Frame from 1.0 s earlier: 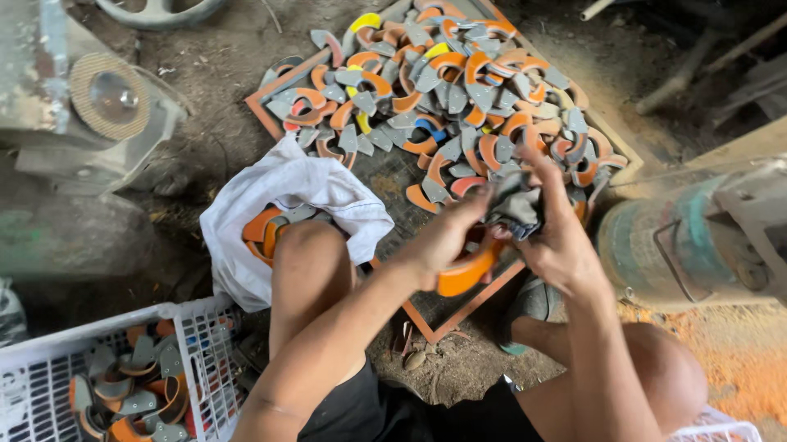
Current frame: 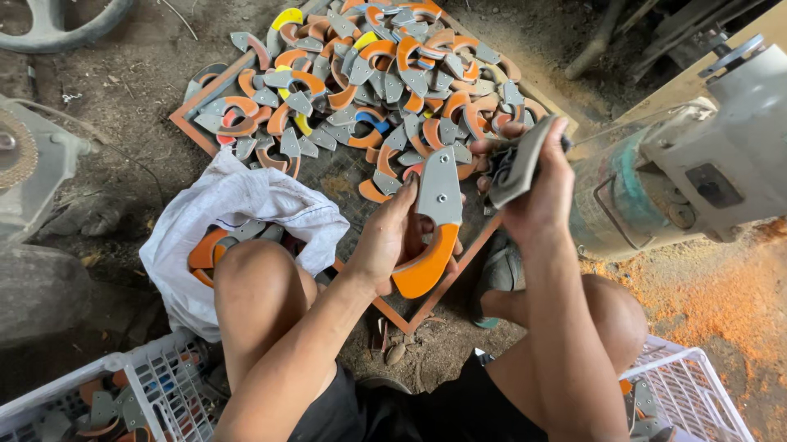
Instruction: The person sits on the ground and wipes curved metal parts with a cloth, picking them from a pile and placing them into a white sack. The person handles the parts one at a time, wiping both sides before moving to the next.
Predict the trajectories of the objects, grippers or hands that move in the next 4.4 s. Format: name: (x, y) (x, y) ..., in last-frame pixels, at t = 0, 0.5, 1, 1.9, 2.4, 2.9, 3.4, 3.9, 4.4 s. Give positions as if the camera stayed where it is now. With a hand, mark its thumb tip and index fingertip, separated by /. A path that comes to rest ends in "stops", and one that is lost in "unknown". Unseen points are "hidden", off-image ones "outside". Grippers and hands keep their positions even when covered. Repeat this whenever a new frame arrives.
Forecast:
gray and blue wiping cloth: (516, 166) (472, 166) (404, 208) (490, 166) (516, 123) (527, 124) (472, 137) (528, 118) (460, 148)
curved orange and gray metal part: (433, 227) (432, 230) (400, 189) (222, 235) (213, 245) stops
curved orange and gray metal part: (390, 187) (390, 187) (390, 187) (390, 187) (395, 202) (394, 165) (443, 211) (451, 188) (436, 206)
left hand: (404, 183)/(449, 201) (421, 188)/(441, 205) (353, 165)/(413, 173) (270, 231)/(276, 212) (401, 194)/(396, 185) (379, 160)/(384, 160) (419, 179)/(438, 175) (401, 191)/(417, 200) (405, 189)/(416, 200)
right hand: (549, 119)/(499, 129) (483, 137)/(477, 136) (409, 211)/(424, 163) (493, 117)/(496, 132) (578, 94)/(537, 103) (547, 117)/(563, 98) (453, 128)/(458, 117) (559, 84)/(524, 92) (441, 148)/(453, 126)

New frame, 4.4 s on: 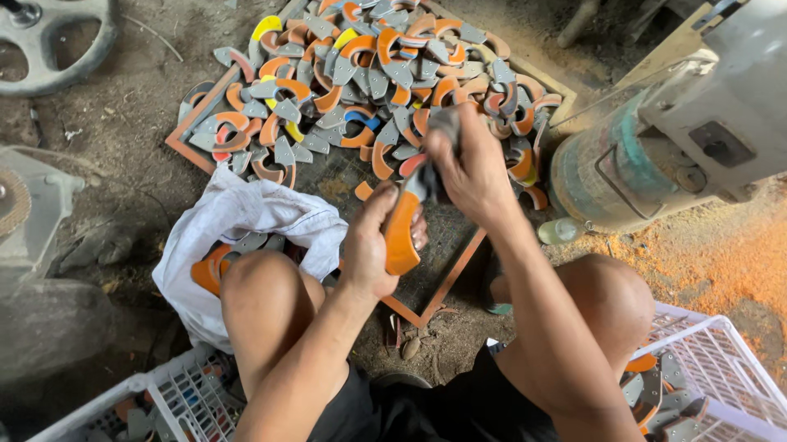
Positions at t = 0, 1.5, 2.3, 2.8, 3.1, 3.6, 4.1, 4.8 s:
gray and blue wiping cloth: (440, 147) (380, 233) (442, 165) (395, 230) (399, 226) (402, 212) (404, 199) (419, 204)
curved orange and gray metal part: (408, 215) (328, 184) (361, 210) (376, 250) (394, 247) (399, 247) (406, 251) (418, 261)
left hand: (390, 194)/(402, 204) (302, 171)/(362, 162) (324, 174)/(390, 183) (365, 191)/(413, 222) (384, 206)/(418, 214) (391, 217)/(413, 238) (391, 218)/(411, 230) (405, 220)/(434, 235)
right hand: (420, 149)/(432, 126) (392, 215)/(394, 212) (438, 144)/(421, 130) (389, 228)/(392, 150) (388, 208)/(407, 157) (394, 186)/(399, 159) (404, 164)/(411, 182) (436, 159)/(433, 184)

